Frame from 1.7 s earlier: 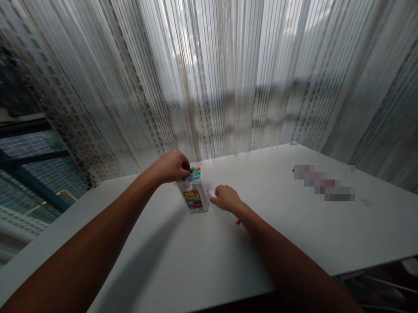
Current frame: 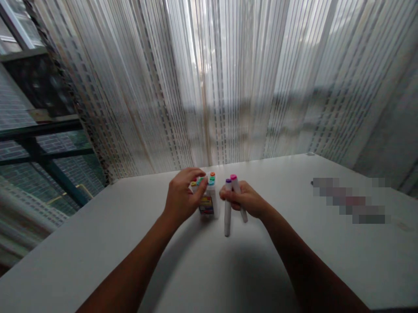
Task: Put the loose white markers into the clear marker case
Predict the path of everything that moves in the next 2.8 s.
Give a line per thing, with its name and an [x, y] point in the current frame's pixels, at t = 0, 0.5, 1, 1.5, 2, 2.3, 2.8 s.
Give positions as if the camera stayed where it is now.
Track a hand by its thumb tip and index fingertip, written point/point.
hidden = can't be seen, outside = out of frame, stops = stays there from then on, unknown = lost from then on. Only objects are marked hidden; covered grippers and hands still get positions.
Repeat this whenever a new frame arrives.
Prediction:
white marker with pink ends: [239, 197] [248, 156] [214, 157] [207, 171] [232, 168] [238, 201] [244, 198]
white marker with purple ends: [228, 207] [230, 159] [211, 174] [209, 176] stops
white marker with light blue ends: hidden hidden hidden [192, 171] [206, 205] [215, 227] [238, 212]
left hand: [207, 177]/[208, 177] [207, 181]/[203, 177] [205, 181]/[202, 185] [193, 155]/[189, 161] unknown
right hand: [218, 193]/[223, 199] [232, 138]/[239, 147] [202, 160]/[206, 158] [200, 179]/[206, 179] [221, 170]/[226, 179] [221, 204]/[223, 206] [224, 188]/[230, 199]

